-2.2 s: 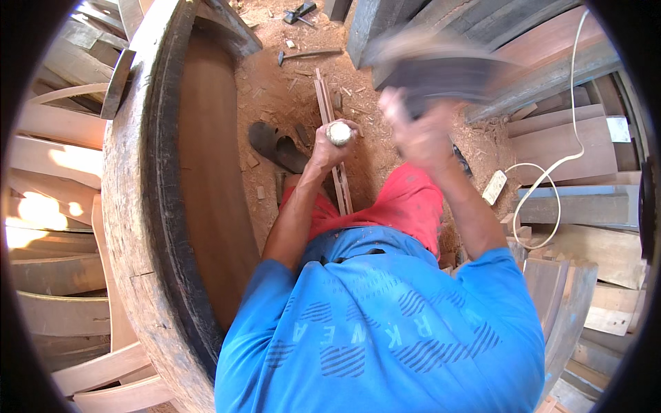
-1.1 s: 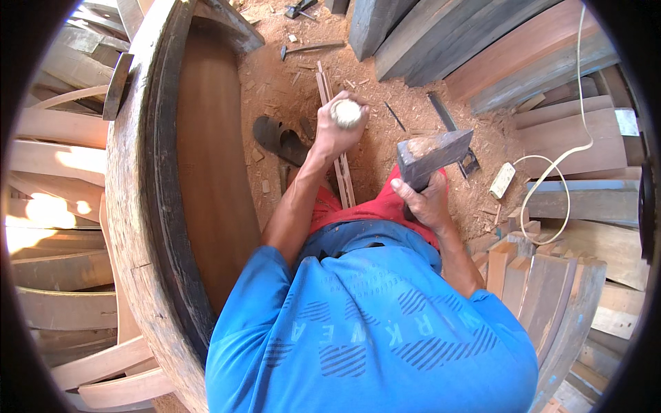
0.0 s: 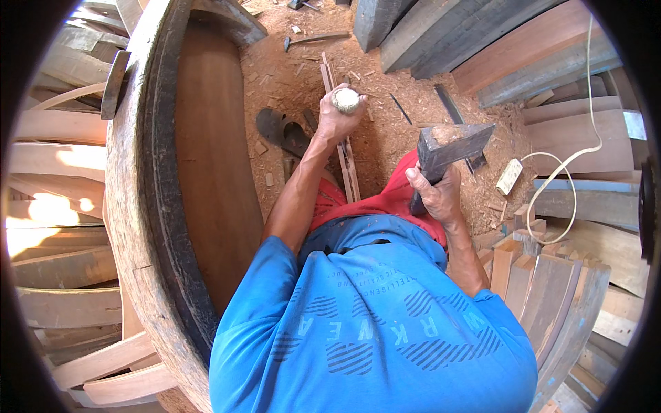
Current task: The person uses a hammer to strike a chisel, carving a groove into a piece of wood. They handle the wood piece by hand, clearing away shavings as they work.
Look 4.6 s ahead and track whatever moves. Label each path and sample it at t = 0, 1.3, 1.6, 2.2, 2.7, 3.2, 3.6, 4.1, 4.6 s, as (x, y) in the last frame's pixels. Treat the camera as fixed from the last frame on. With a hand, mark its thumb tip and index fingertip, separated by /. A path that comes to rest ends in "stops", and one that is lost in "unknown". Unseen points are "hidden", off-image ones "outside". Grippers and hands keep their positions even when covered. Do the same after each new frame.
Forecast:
dark axe-shaped hammer: (439, 160) (443, 157) (444, 158) (397, 95) (373, 108) (553, 83) (410, 127) (434, 165) (496, 135)
chisel with pale round handle: (345, 100) (352, 102) (353, 101) (347, 127) (345, 137) (339, 126) (338, 113) (344, 137) (353, 101)
left hand: (365, 98)/(362, 98) (368, 102)/(365, 101) (369, 102)/(366, 100) (365, 126)/(363, 122) (363, 134)/(360, 130) (360, 125)/(360, 122) (357, 117)/(358, 112) (366, 130)/(363, 123) (375, 104)/(368, 104)
right hand: (410, 170)/(416, 171) (411, 167)/(417, 169) (411, 168)/(419, 170) (396, 129)/(402, 115) (386, 141)/(390, 122) (454, 44)/(473, 37) (389, 158)/(398, 151) (406, 178)/(414, 179) (446, 141)/(453, 134)

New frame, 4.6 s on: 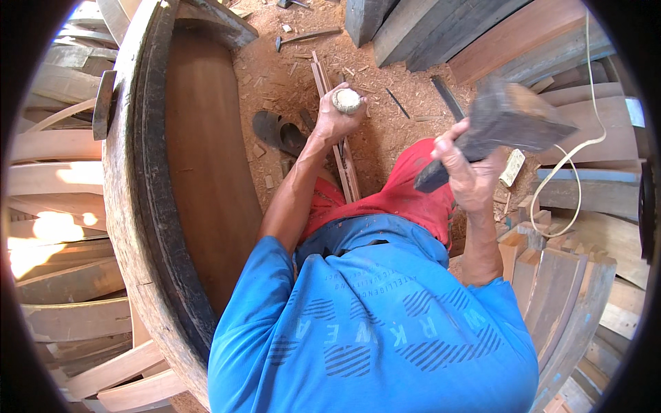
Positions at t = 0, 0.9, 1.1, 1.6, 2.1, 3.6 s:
dark axe-shaped hammer: (494, 132) (424, 97) (408, 102) (510, 74) (440, 80) (402, 94)
chisel with pale round handle: (346, 100) (370, 111) (366, 121) (355, 110) (352, 109) (362, 127)
left hand: (368, 101)/(362, 102) (381, 117)/(378, 108) (378, 126)/(375, 115) (369, 113)/(367, 110) (367, 109)/(363, 107) (375, 133)/(372, 125)
right hand: (441, 141)/(448, 132) (401, 117)/(406, 111) (399, 135)/(408, 124) (450, 79)/(461, 84) (413, 110)/(422, 97) (400, 131)/(409, 116)

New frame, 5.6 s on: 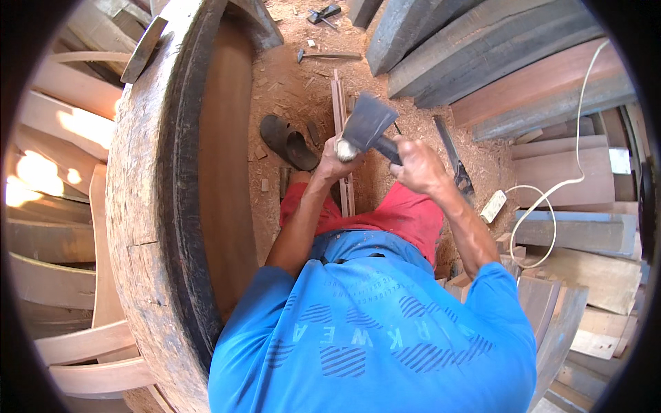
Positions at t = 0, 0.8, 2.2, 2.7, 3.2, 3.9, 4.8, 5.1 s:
dark axe-shaped hammer: (373, 132) (444, 180) (526, 138) (430, 128) (511, 113) (517, 118) (389, 127) (489, 96)
chisel with pale round handle: (345, 150) (342, 105) (362, 121) (378, 132) (365, 122) (366, 121) (353, 139) (347, 152)
left hand: (364, 151)/(363, 142) (355, 114)/(356, 115) (378, 124)/(374, 123) (385, 138)/(384, 130) (378, 127)/(373, 124) (378, 127)/(374, 126) (369, 139)/(366, 138) (365, 149)/(362, 147)
right hand: (394, 156)/(399, 142) (418, 188)/(418, 194) (487, 139)/(497, 132) (419, 159)/(425, 151) (463, 119)/(474, 117) (474, 123)/(481, 122) (398, 161)/(406, 152) (428, 109)/(437, 93)

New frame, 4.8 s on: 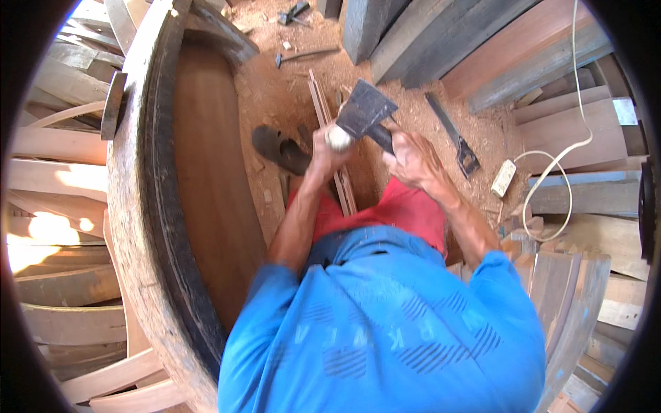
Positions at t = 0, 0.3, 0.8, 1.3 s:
dark axe-shaped hammer: (370, 119) (461, 67) (398, 68) (368, 131)
chisel with pale round handle: (339, 137) (335, 152) (340, 150) (338, 155)
left hand: (356, 134)/(352, 133) (352, 145)/(349, 144) (353, 146)/(352, 140) (354, 151)/(350, 141)
right hand: (386, 153)/(393, 141) (391, 99)/(400, 77) (380, 117)/(389, 97) (387, 165)/(391, 152)

